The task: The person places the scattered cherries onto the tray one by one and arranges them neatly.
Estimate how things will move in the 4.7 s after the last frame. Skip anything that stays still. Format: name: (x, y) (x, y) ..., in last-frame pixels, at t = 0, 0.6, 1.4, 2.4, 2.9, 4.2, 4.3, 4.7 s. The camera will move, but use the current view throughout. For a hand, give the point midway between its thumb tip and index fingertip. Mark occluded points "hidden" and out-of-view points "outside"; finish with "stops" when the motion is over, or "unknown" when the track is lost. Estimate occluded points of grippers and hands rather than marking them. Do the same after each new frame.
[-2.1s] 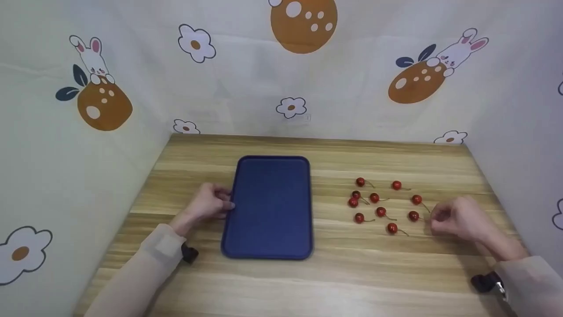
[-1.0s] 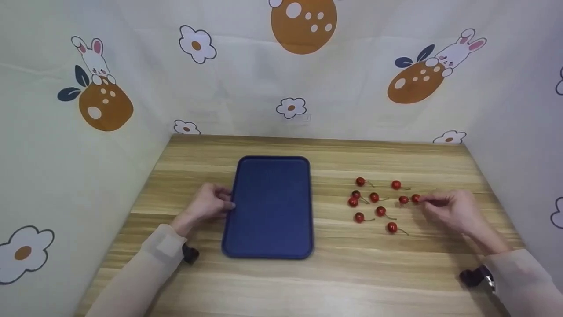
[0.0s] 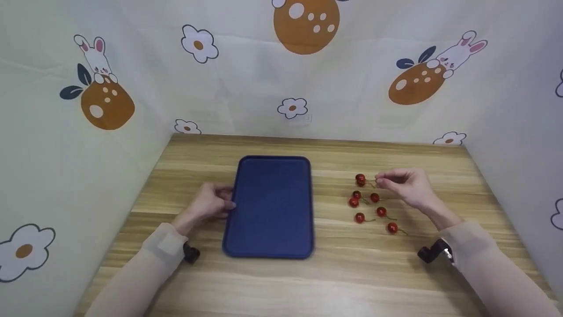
red cherry with stem: (360, 178) (334, 169) (295, 161) (258, 165) (254, 166) (247, 169) stops
right hand: (374, 183) (347, 172) (306, 165) (267, 166) (261, 167) (254, 170) stops

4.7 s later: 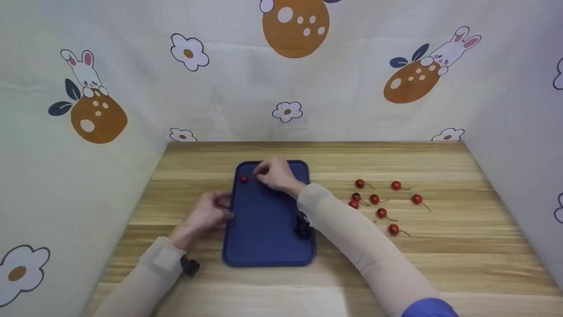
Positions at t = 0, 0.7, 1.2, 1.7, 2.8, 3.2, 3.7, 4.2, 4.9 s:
right hand: (251, 178) (257, 176) (275, 175) (309, 181) (389, 194) (414, 197) (417, 206) (414, 204) (413, 198)

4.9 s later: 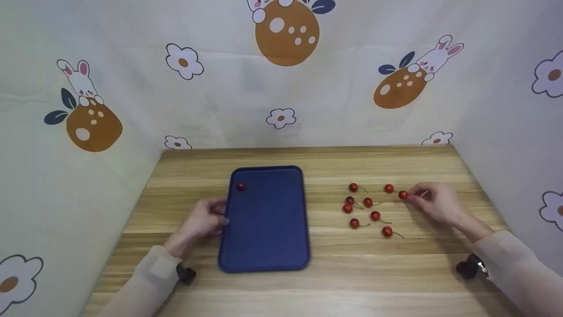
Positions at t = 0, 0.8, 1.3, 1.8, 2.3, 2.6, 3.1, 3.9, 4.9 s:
red cherry with stem: (403, 195) (385, 188) (361, 182) (329, 185) (308, 180) (296, 180) (282, 178) (266, 180) (262, 185)
right hand: (405, 201) (390, 194) (366, 188) (336, 189) (314, 184) (301, 185) (287, 182) (271, 184) (267, 187)

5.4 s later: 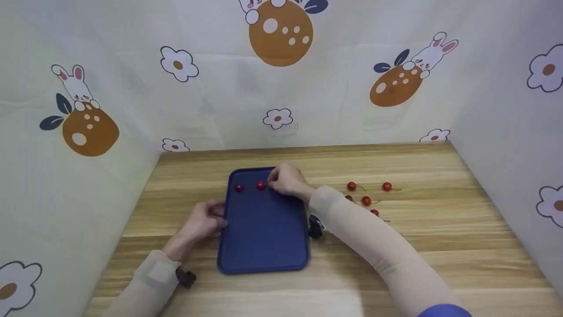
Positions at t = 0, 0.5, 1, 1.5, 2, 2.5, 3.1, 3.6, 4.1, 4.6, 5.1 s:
right hand: (265, 187) (265, 185) (273, 186) (293, 181) (322, 182) (354, 181) (389, 183) (390, 193) stops

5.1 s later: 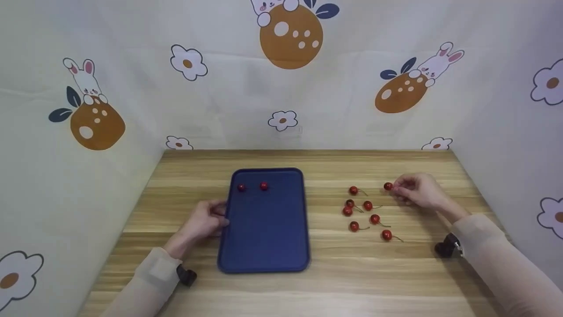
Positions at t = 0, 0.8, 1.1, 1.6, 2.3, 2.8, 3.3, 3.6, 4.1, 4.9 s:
red cherry with stem: (388, 186) (378, 185) (369, 180) (352, 179) (317, 184) (299, 184) (287, 184) stops
right hand: (390, 195) (384, 190) (376, 186) (359, 183) (323, 187) (304, 187) (291, 186) stops

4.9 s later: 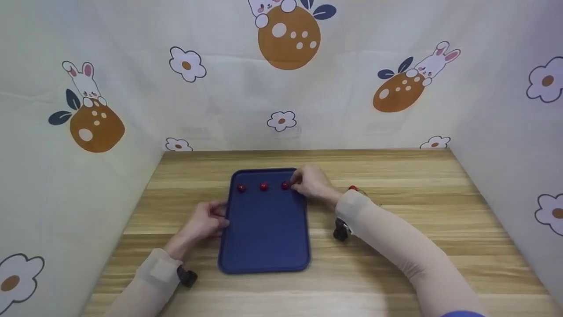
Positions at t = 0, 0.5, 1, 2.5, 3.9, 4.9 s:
red cherry with stem: (367, 205) (367, 205) (367, 205) (367, 205) (366, 198) (352, 192)
right hand: (288, 188) (293, 186) (311, 181) (377, 206) (376, 202) (363, 196)

